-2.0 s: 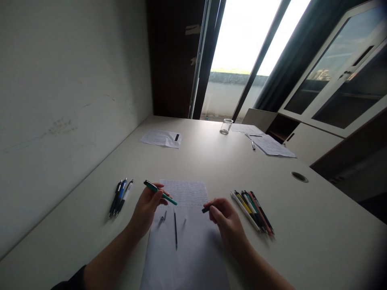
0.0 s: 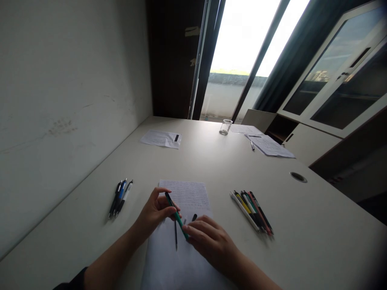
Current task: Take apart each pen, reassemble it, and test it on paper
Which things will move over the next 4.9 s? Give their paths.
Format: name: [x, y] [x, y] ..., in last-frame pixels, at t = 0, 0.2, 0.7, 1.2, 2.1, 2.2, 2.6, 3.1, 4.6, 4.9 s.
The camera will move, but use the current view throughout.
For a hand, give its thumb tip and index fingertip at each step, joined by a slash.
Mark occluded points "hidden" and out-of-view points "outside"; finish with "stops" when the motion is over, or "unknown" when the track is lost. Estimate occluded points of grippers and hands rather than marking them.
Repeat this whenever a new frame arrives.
green pen barrel: [177, 216] [177, 217] [182, 238] [212, 216] [211, 221] stops
left hand: [175, 208]/[170, 193] [177, 213]/[175, 196] [177, 214]/[181, 206] [159, 191]/[164, 193] stops
right hand: [192, 240]/[183, 230] [190, 246]/[180, 241] [189, 271]/[181, 265] [217, 244]/[210, 236] [218, 246]/[210, 242] [217, 246]/[210, 242] [217, 246]/[211, 243] stops

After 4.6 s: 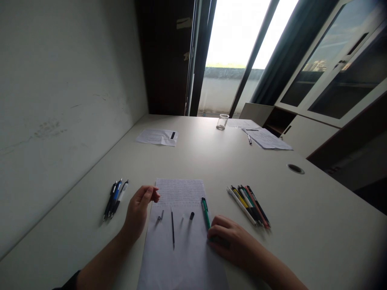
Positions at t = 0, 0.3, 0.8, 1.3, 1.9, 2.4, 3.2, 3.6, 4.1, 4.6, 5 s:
green pen barrel: [207, 219] [207, 219] [206, 218] [207, 217] [209, 216] [211, 209] [192, 223] [189, 224] [185, 203] stops
left hand: [152, 190]/[157, 192] [152, 190]/[157, 192] [152, 190]/[157, 192] [152, 190]/[158, 193] [152, 190]/[157, 192] [152, 190]/[157, 192] [170, 210]/[176, 203] [176, 221]/[183, 213] [169, 208]/[174, 203] stops
right hand: [213, 242]/[210, 241] [212, 242]/[210, 241] [212, 240]/[211, 242] [213, 236]/[209, 237] [218, 234]/[209, 232] [221, 223]/[215, 223] [215, 243]/[207, 242] [214, 242]/[204, 240] [209, 226]/[200, 212] [201, 232]/[190, 219] [205, 227]/[199, 226]

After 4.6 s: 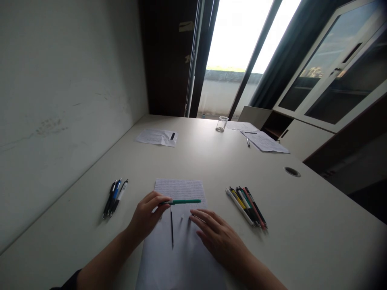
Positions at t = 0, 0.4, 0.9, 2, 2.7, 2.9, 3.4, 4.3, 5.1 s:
green pen barrel: [183, 201] [184, 204] [184, 203] [185, 206] [185, 206] [185, 206] [184, 210] [170, 203] [165, 199]
black rubber pen grip: [190, 218] [194, 218] [194, 217] [206, 215] [206, 217] [206, 217] [206, 215] [181, 202] [174, 196]
small translucent pen part: [181, 218] [181, 218] [181, 218] [181, 218] [181, 218] [181, 218] [181, 218] [181, 218] [184, 205]
right hand: [200, 231]/[189, 219] [204, 227]/[197, 226] [201, 229]/[191, 222] [208, 226]/[212, 214] [211, 229]/[213, 219] [212, 228]/[212, 219] [218, 222]/[211, 218] [185, 206]/[183, 197] [186, 209]/[184, 209]

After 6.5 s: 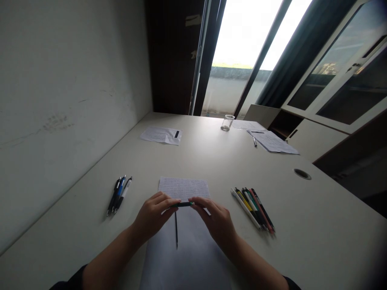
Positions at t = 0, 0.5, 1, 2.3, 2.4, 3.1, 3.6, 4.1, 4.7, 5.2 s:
green pen barrel: [174, 205] [171, 201] [170, 200] [170, 200] [170, 200] [170, 200] [171, 201] [171, 200] [172, 202] [167, 195]
black rubber pen grip: [184, 205] [179, 198] [179, 196] [179, 196] [178, 196] [179, 197] [180, 199] [180, 199] [181, 201] [176, 194]
thin ink refill: [176, 229] [176, 229] [179, 227] [181, 238] [181, 238] [205, 192] [203, 192] [189, 197] [187, 195] [185, 193]
left hand: [176, 208]/[182, 202] [173, 204]/[179, 198] [172, 203]/[178, 197] [171, 202]/[177, 197] [171, 202]/[177, 197] [172, 203]/[178, 197] [172, 204]/[178, 199] [173, 204]/[178, 198] [173, 205]/[178, 200] [169, 199]/[174, 195]
right hand: [195, 207]/[192, 201] [189, 216]/[182, 215] [182, 231]/[179, 230] [187, 234]/[186, 239] [188, 232]/[186, 239] [212, 193]/[213, 191] [210, 192]/[210, 190] [195, 202]/[195, 195] [193, 203]/[192, 205] [182, 209]/[178, 208]

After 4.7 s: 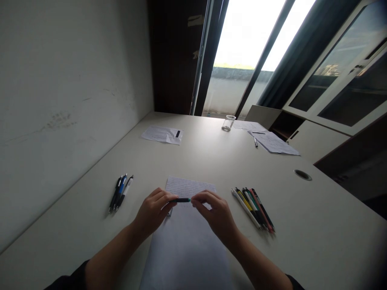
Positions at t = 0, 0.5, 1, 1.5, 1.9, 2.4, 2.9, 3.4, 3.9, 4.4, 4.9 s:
green pen barrel: [173, 201] [169, 194] [168, 194] [166, 192] [167, 192] [167, 192] [167, 193] [169, 194] [168, 194] [164, 189] [164, 190]
black rubber pen grip: [182, 200] [177, 192] [177, 192] [175, 189] [175, 189] [176, 191] [176, 191] [178, 193] [177, 192] [171, 186] [172, 186]
small metal spring: [172, 211] [172, 211] [171, 211] [181, 198] [190, 186] [187, 188] [186, 188] [183, 186] [181, 184] stops
left hand: [174, 203]/[179, 198] [170, 197]/[175, 193] [170, 196]/[174, 193] [169, 195]/[173, 190] [169, 195]/[173, 191] [169, 196]/[174, 191] [169, 197]/[174, 192] [170, 197]/[174, 193] [170, 197]/[174, 193] [166, 192]/[169, 188] [165, 192]/[169, 188]
right hand: [194, 201]/[193, 203] [183, 208]/[179, 207] [174, 211]/[172, 211] [186, 197]/[183, 199] [194, 186]/[192, 187] [192, 188]/[189, 189] [192, 188]/[190, 189] [187, 194]/[185, 193] [187, 194]/[185, 193] [183, 202]/[181, 201] [174, 217]/[170, 218]

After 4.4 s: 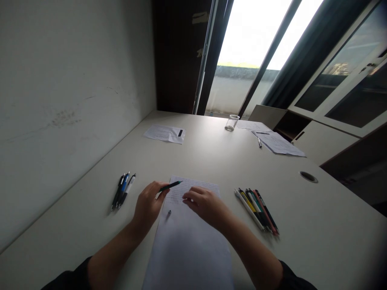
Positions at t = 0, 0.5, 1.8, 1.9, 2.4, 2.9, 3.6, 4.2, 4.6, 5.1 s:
green pen barrel: [166, 188] [167, 188] [170, 193] [171, 193] [170, 193] stops
black rubber pen grip: [174, 184] [174, 185] [179, 191] [180, 191] [179, 192] [180, 191] [182, 193] stops
silver pen tip cone: [169, 213] [171, 212] [187, 190] [187, 190] [187, 191] [189, 190] [190, 193] [189, 194] [189, 193] hidden
left hand: [168, 191]/[171, 187] [168, 190]/[172, 187] [172, 196]/[176, 191] [171, 196]/[176, 192] [172, 196]/[176, 192] stops
right hand: [185, 201]/[183, 200] [176, 216]/[172, 217] [188, 191]/[186, 191] [188, 191]/[186, 191] [187, 192]/[186, 192] [190, 193]/[188, 188] [191, 193]/[189, 194] stops

